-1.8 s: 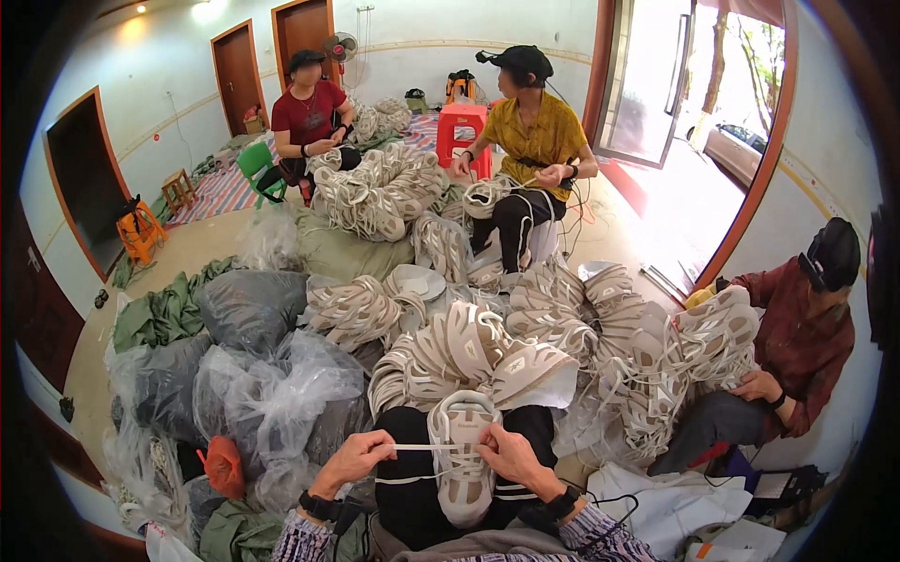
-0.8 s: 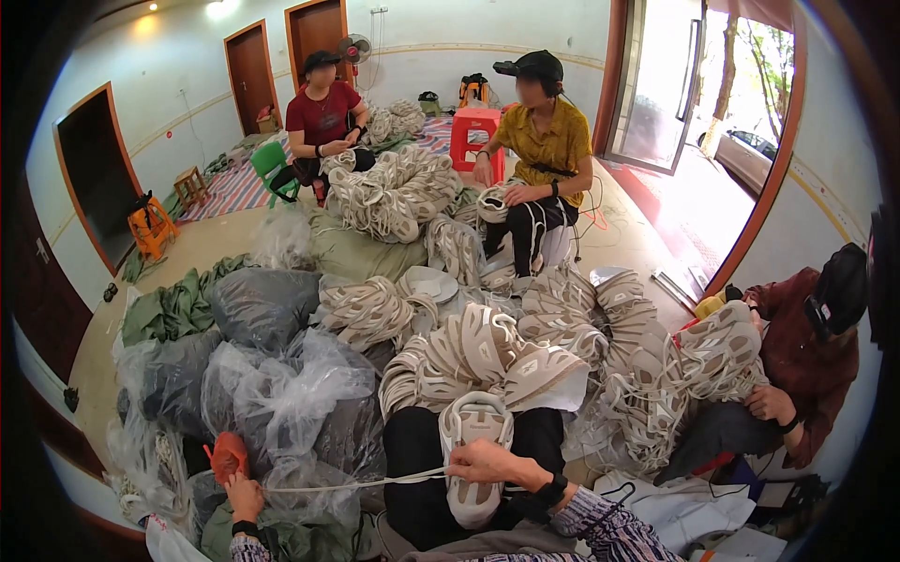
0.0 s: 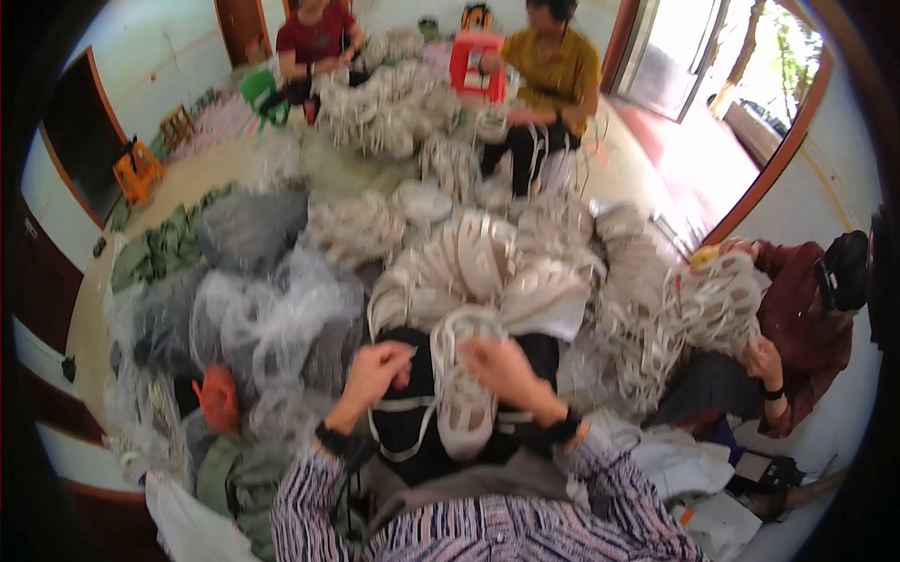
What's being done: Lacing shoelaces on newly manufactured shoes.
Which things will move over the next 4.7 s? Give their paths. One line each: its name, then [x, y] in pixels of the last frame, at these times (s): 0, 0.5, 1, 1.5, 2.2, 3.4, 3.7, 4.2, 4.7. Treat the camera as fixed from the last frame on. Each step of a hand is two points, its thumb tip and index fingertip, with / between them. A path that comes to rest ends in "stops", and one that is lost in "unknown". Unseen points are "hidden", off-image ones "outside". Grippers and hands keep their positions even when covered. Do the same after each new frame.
flat cream shoelace: [401, 447] [426, 418] [427, 414] [427, 412] [434, 403] [393, 374] [402, 380] [562, 342] [578, 357]
left hand: [407, 354]/[413, 356] [436, 358]/[432, 361] [444, 357]/[438, 356] [435, 365]/[433, 365] [441, 369]/[435, 375] [340, 375]/[353, 371] [351, 386]/[357, 379] [452, 379]/[456, 360] [453, 372]/[464, 351]
right hand: [467, 352]/[464, 351] [464, 359]/[462, 359] [465, 359]/[457, 355] [460, 364]/[457, 356] [461, 368]/[451, 362] [467, 346]/[470, 351] [475, 342]/[473, 348] [705, 310]/[703, 305] [744, 336]/[740, 326]

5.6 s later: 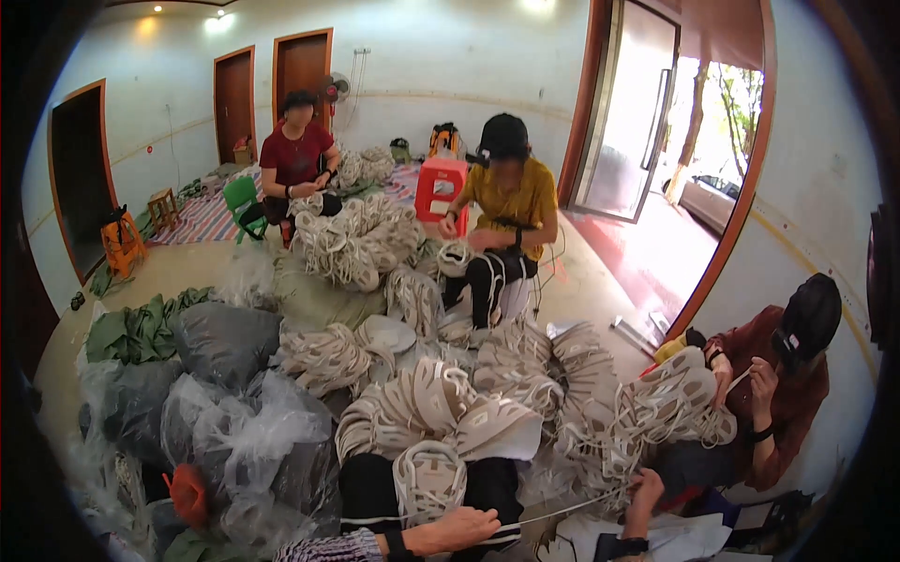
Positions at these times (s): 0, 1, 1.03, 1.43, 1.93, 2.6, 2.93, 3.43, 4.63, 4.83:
flat cream shoelace: [560, 511] [466, 526] [466, 524] [465, 524] [464, 520] [425, 477] [422, 487] [363, 456] [428, 475] [428, 479]
left hand: [486, 531]/[486, 526] [444, 497]/[448, 485] [445, 496]/[448, 483] [442, 489]/[451, 485] [448, 478]/[446, 476] [387, 464]/[386, 459] [408, 493]/[408, 500] [254, 424]/[258, 425] [401, 460]/[392, 468] [397, 472]/[390, 480]
right hand: [648, 470]/[640, 468] [464, 486]/[467, 489] [464, 485]/[467, 488] [459, 484]/[467, 484] [466, 481]/[468, 481] [447, 488]/[451, 483] [442, 498]/[451, 493] [465, 506]/[466, 502] [457, 481]/[461, 477] [454, 485]/[464, 481]

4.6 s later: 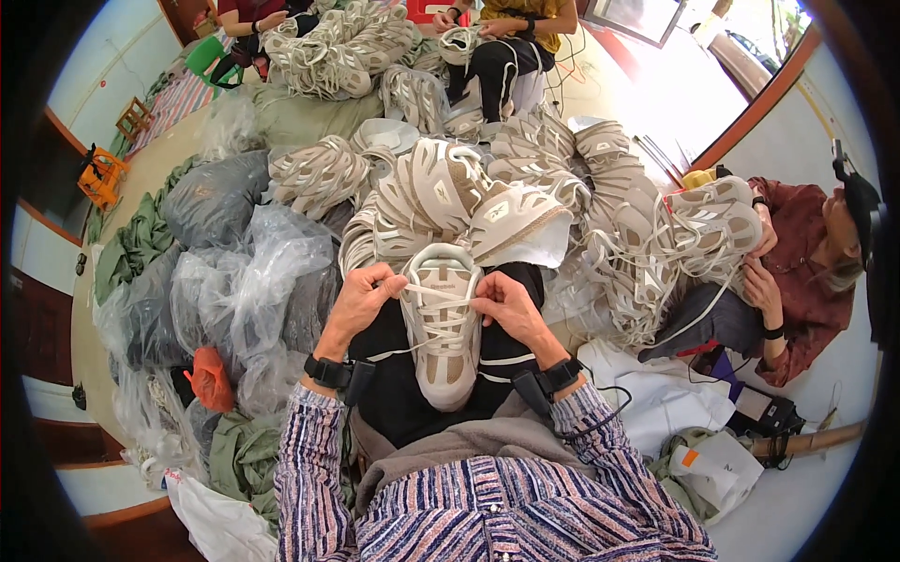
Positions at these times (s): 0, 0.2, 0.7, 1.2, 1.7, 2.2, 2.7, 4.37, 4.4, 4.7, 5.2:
flat cream shoelace: [439, 295] [440, 301] [373, 324] [337, 348] [348, 363] [412, 325] [419, 310] [404, 302] [405, 301] [439, 296] [430, 298]
left hand: [404, 280]/[396, 292] [402, 296]/[394, 307] [309, 342]/[310, 345] [258, 368]/[257, 365] [314, 296]/[317, 288] [404, 297]/[404, 295] [409, 298]/[401, 299] [368, 306]/[364, 296] [371, 302]/[366, 293] [392, 298]/[393, 295] [387, 289]/[389, 288]
right hand: [473, 301]/[478, 296] [470, 307]/[481, 300] [451, 301]/[446, 293] [422, 332]/[431, 329] [390, 412]/[391, 400] [447, 293]/[444, 285] [437, 302]/[432, 295] [493, 261]/[489, 264] [501, 260]/[497, 262] [515, 265]/[514, 266] [485, 295]/[499, 294]

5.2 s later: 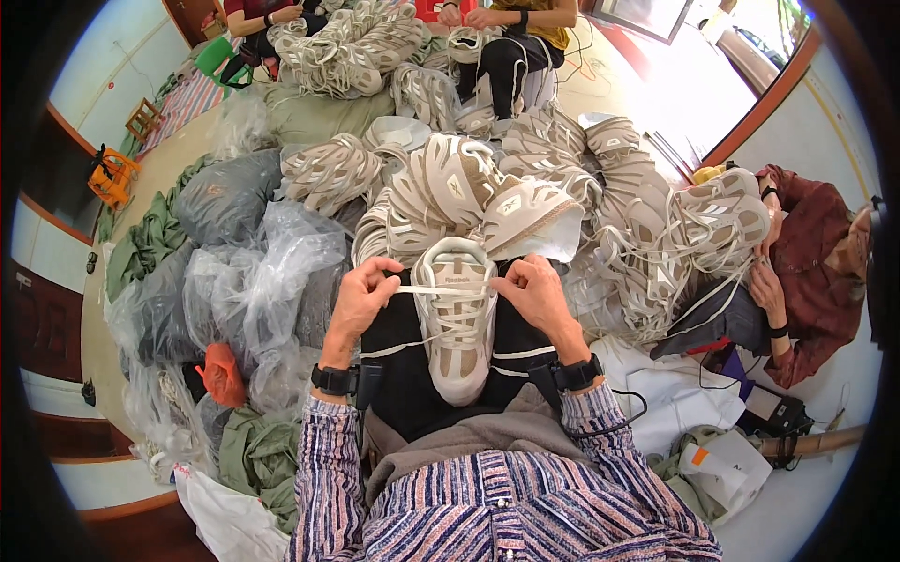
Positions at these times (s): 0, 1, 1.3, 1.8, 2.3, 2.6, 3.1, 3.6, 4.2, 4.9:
flat cream shoelace: [456, 339] [418, 332] [340, 346] [365, 350] [440, 346] [374, 378] [430, 381] [430, 371] [428, 358] [444, 326]
left hand: [399, 280]/[401, 279] [383, 332]/[379, 333] [277, 354]/[272, 358] [241, 320]/[244, 314] [221, 306]/[228, 301] [302, 315]/[305, 306] [428, 336]/[423, 335] [430, 327]/[421, 332] [409, 331]/[406, 339] [452, 350]/[435, 332]
right hand: [497, 286]/[511, 285] [466, 322]/[459, 315] [410, 342]/[416, 350] [418, 321]/[427, 333] [410, 431]/[423, 424] [431, 350]/[415, 340] [458, 347]/[450, 329] [463, 349]/[443, 324] [436, 333]/[437, 341] [471, 306]/[474, 292]

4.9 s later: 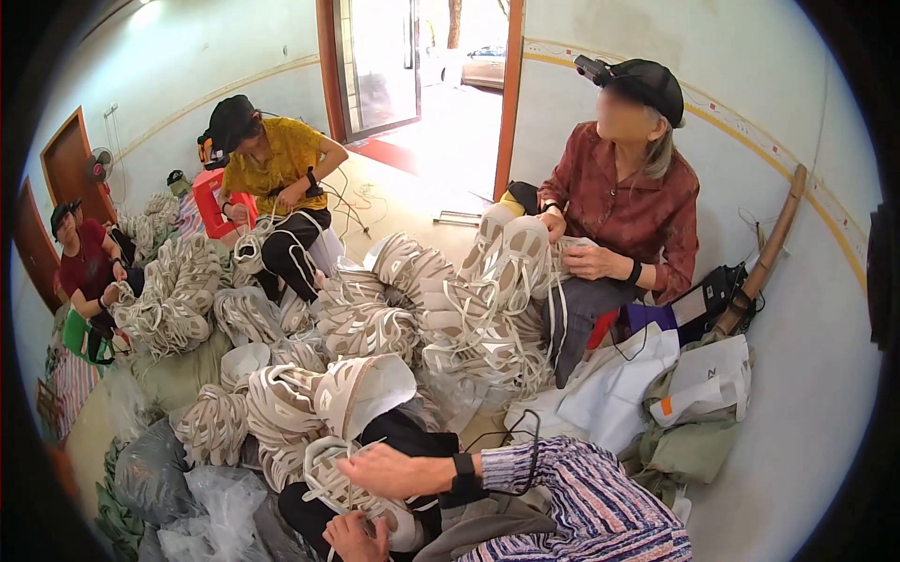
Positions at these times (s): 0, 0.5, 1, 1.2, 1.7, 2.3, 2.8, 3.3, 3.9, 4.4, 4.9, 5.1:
flat cream shoelace: [352, 507] [345, 523] [400, 461] [439, 439] [430, 455] [392, 494] [396, 498] [396, 492] [385, 488] [390, 491] [368, 500] [373, 495]
left hand: [375, 518]/[354, 513] [356, 517]/[357, 511] [326, 541]/[333, 547] [345, 523]/[344, 520] [355, 507]/[343, 505] [378, 504]/[364, 488] [383, 505]/[374, 483] [368, 501]/[374, 477] [366, 486]/[373, 482] [375, 485]/[368, 481] [341, 509]/[336, 506] [351, 507]/[352, 504]
right hand: [362, 480]/[355, 471] [326, 492]/[321, 493] [563, 276]/[555, 277] [608, 245]/[603, 250] [522, 332]/[518, 322] [388, 479]/[393, 478] [387, 481]/[396, 484] [391, 475]/[397, 480] [390, 479]/[395, 479] [393, 485]/[392, 477] [398, 490]/[402, 484] [393, 486]/[401, 482]

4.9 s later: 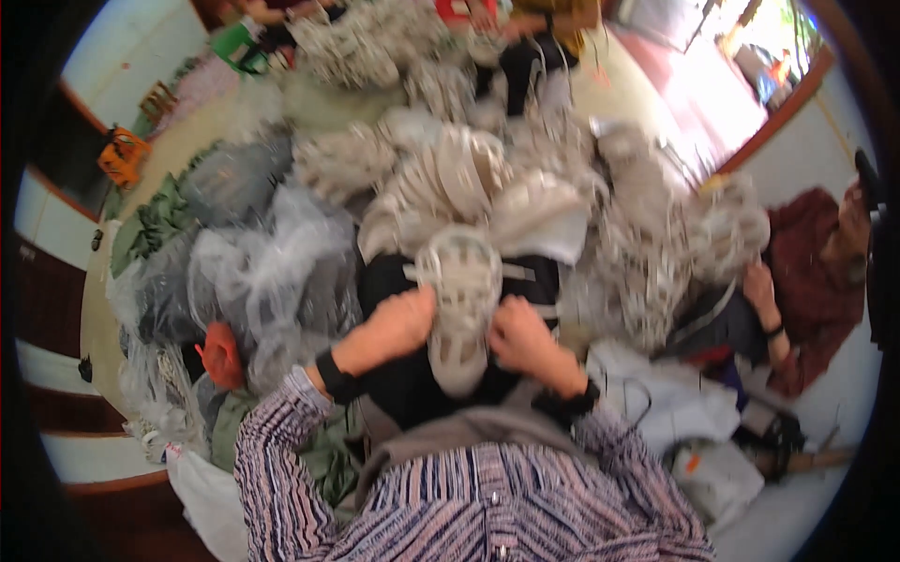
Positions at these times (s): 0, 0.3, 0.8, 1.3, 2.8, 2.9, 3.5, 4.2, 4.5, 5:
flat cream shoelace: [458, 323] [470, 323] [390, 290] [317, 310] [434, 346] [434, 346] [438, 345] [442, 323] [495, 294] [575, 307]
left hand: [427, 313]/[424, 307] [441, 318]/[443, 316] [242, 275]/[235, 260] [116, 301]/[112, 298] [429, 304]/[425, 311] [430, 304]/[426, 312] [438, 312]/[428, 300] [426, 327]/[423, 344] [384, 343]/[387, 347] [440, 322]/[443, 299]
right hand: [492, 336]/[500, 332] [496, 329]/[502, 330] [485, 390]/[501, 377] [504, 307]/[501, 296] [458, 311]/[442, 303] [457, 307]/[442, 302] [486, 298]/[489, 294] [477, 282]/[466, 279] [670, 264]/[666, 255] [764, 301]/[762, 294]

